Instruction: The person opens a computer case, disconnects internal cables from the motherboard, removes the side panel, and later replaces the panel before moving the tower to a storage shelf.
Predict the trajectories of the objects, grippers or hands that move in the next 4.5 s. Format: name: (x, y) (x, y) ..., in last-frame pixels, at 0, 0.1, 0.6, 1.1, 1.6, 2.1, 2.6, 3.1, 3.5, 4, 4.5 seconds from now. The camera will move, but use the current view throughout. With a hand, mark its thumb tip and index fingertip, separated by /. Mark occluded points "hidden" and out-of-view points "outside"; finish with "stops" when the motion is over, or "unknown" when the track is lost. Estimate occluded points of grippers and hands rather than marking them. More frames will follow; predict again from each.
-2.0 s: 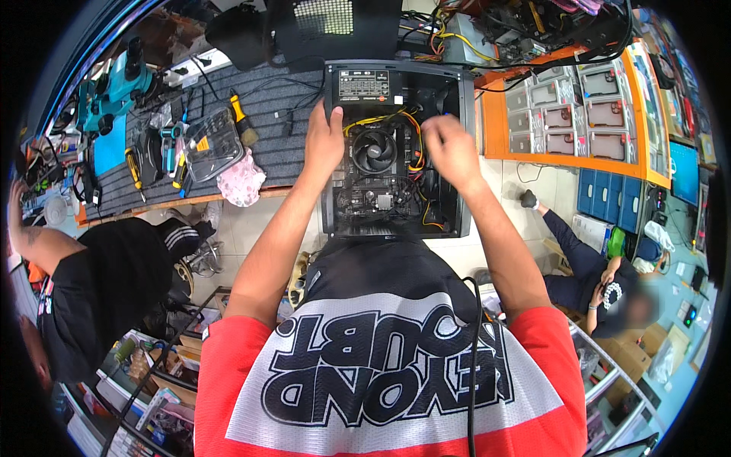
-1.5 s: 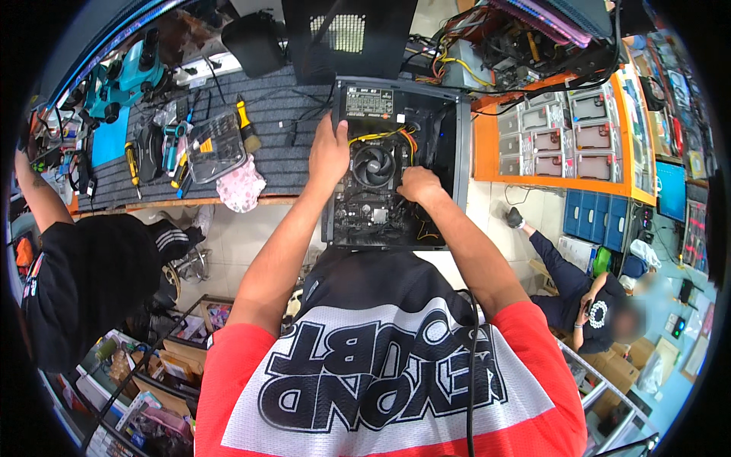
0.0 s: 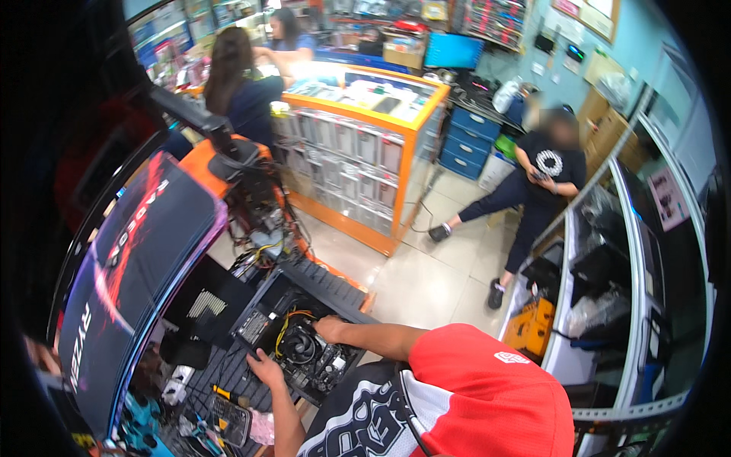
black vented side panel: (208, 302) (208, 302) (208, 302) (208, 302) (208, 302) (208, 302) (208, 302) (208, 302) (208, 302) (208, 302) (199, 320)
left hand: (259, 349)/(249, 352) (257, 351)/(248, 354) (248, 350)/(239, 356) (277, 362)/(259, 354) (453, 303)/(448, 288) (387, 400)/(377, 404) (401, 424)/(402, 425) (449, 391)/(450, 395) (488, 375)/(493, 376) (416, 414)/(419, 416) (373, 453)/(377, 452)
right hand: (330, 337)/(324, 332) (324, 338)/(316, 330) (383, 311)/(379, 303) (478, 339)/(480, 334) (509, 348)/(508, 350) (491, 335)/(491, 336) (419, 274)/(418, 275) (395, 275)/(395, 274) (361, 280)/(365, 272) (200, 289)/(180, 277) (181, 292)/(172, 275)

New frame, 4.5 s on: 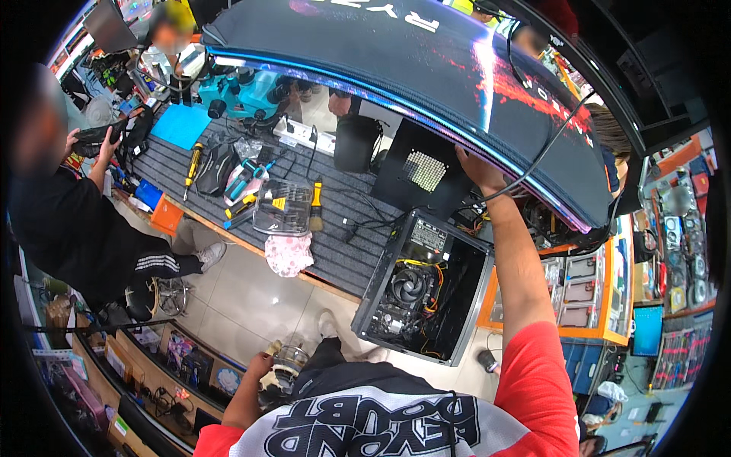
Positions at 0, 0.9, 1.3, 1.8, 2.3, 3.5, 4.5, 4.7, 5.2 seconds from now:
black vented side panel: (425, 169) (435, 173) (490, 223) (507, 342) (507, 310) (430, 289) stops
left hand: (276, 356)/(276, 358) (283, 332)/(285, 333) (368, 283)/(375, 261) (458, 346)/(481, 295) (457, 331)/(441, 326) (408, 290)/(387, 261) (400, 282)/(381, 260) (398, 282)/(378, 258) (404, 283)/(383, 260)
right hand: (453, 145)/(468, 130) (464, 171)/(470, 164) (505, 251)/(509, 252) (557, 399)/(563, 388) (588, 327)/(610, 312) (464, 307)/(482, 302) (454, 301)/(477, 288) (438, 293)/(460, 269) (438, 292)/(464, 267)

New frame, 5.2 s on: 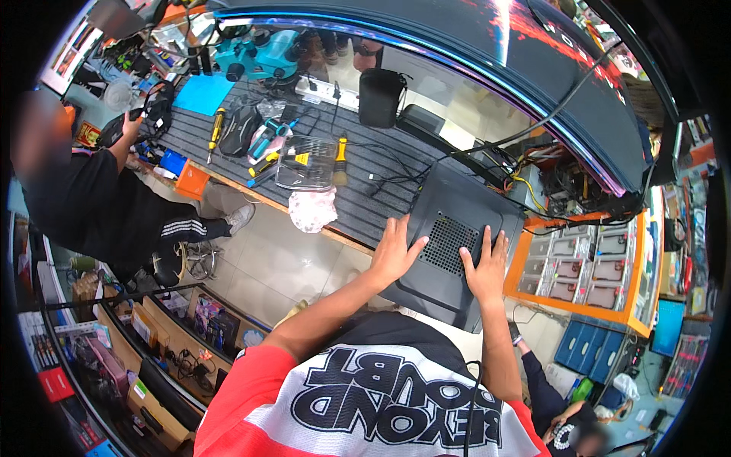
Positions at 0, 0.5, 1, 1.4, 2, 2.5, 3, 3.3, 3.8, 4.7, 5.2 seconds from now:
black desktop computer case: (455, 248) (455, 248) (455, 248) (455, 248) (455, 248) (453, 247) (454, 254) (480, 247) (483, 243) (464, 258) (475, 257)
black vented side panel: (455, 243) (447, 245) (446, 249) (455, 247) (457, 249) (448, 246) (454, 257) (474, 274) (463, 277) (441, 283) (444, 283)
left hand: (428, 240)/(408, 216) (427, 240)/(407, 216) (450, 237)/(444, 195) (454, 238)/(446, 194) (453, 237)/(448, 194) (421, 212)/(405, 192) (431, 235)/(413, 215) (447, 267)/(435, 218) (424, 278)/(423, 238) (383, 255)/(390, 233) (449, 237)/(448, 189)
right hand: (464, 252)/(493, 227) (435, 157)/(444, 145) (425, 164)/(432, 148) (498, 231)/(524, 220) (504, 241)/(522, 234) (521, 245)/(500, 239) (506, 264)/(488, 263) (533, 267)/(514, 261) (538, 258)/(519, 251) (567, 234)/(558, 229) (554, 295)/(541, 283)

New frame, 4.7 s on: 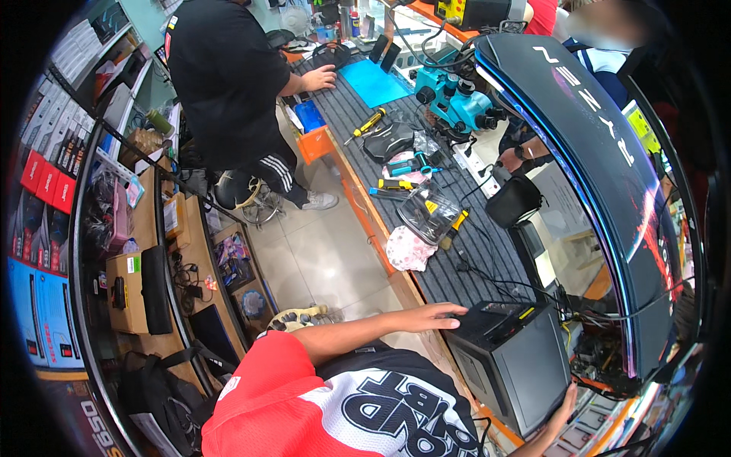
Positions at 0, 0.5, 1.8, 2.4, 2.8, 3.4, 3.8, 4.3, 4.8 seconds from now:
black desktop computer case: (508, 363) (510, 368) (472, 390) (427, 424) outside outside outside outside outside
left hand: (458, 326)/(468, 312) (517, 343)/(533, 308) (531, 342)/(543, 327) (498, 454)/(514, 437) outside outside outside outside outside
right hand: (577, 388)/(572, 382) (534, 429)/(530, 415) (457, 418)/(454, 404) (420, 456)/(422, 442) outside outside outside outside outside

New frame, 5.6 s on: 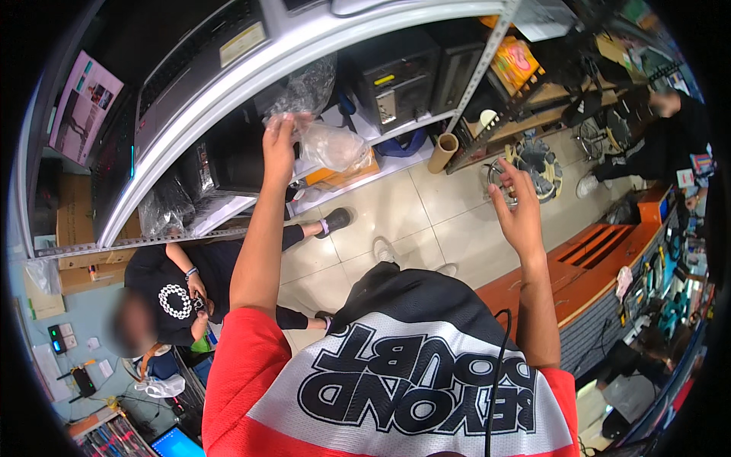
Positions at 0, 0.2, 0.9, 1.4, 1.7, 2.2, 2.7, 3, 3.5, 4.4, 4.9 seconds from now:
clear plastic bag with white food container: (323, 131) (355, 160) (608, 241) (634, 247) (631, 249) (607, 244) (581, 253) (480, 216) (356, 144) (337, 129) (337, 132)
left hand: (290, 117)/(304, 117) (319, 134)/(331, 139) (641, 257)/(650, 231) (609, 210)/(610, 223) (612, 211)/(619, 219) (585, 208)/(592, 211) (561, 259)/(559, 227) (508, 263)/(501, 233) (364, 149)/(363, 141) (314, 100)/(317, 103) (293, 117)/(303, 116)
right hand: (496, 189)/(501, 162) (517, 202)/(523, 176) (614, 219)/(607, 207) (704, 251)/(688, 251) (705, 260)/(691, 232) (669, 283)/(670, 258) (611, 263)/(597, 248) (487, 233)/(470, 217) (349, 141)/(344, 128) (424, 169)/(433, 154) (416, 170)/(423, 151)

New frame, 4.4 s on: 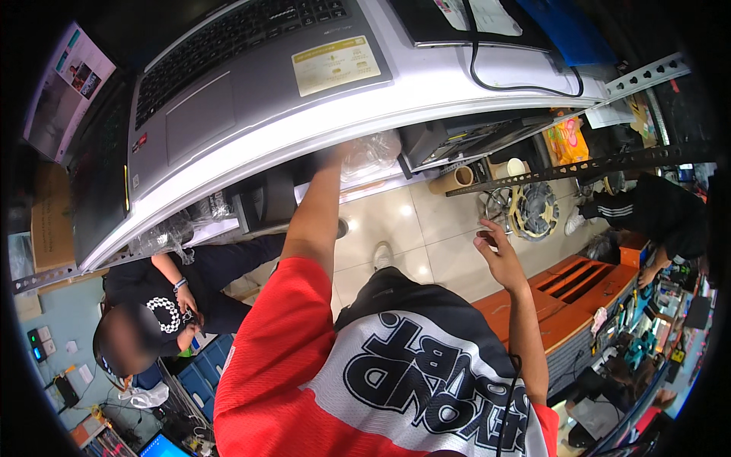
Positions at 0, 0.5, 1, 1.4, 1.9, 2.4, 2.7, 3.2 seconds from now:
left hand: (350, 120)/(349, 121) (319, 132)/(328, 132) (344, 196)/(340, 184) (400, 215)/(401, 207) (468, 38)/(438, 26) (424, 27)/(358, 29) (478, 69)/(442, 34) (415, 267)/(408, 256)
right hand: (478, 241)/(483, 222) (477, 248)/(482, 224) (542, 197)/(544, 180) (590, 71)/(592, 52) (582, 72)/(583, 45) unknown

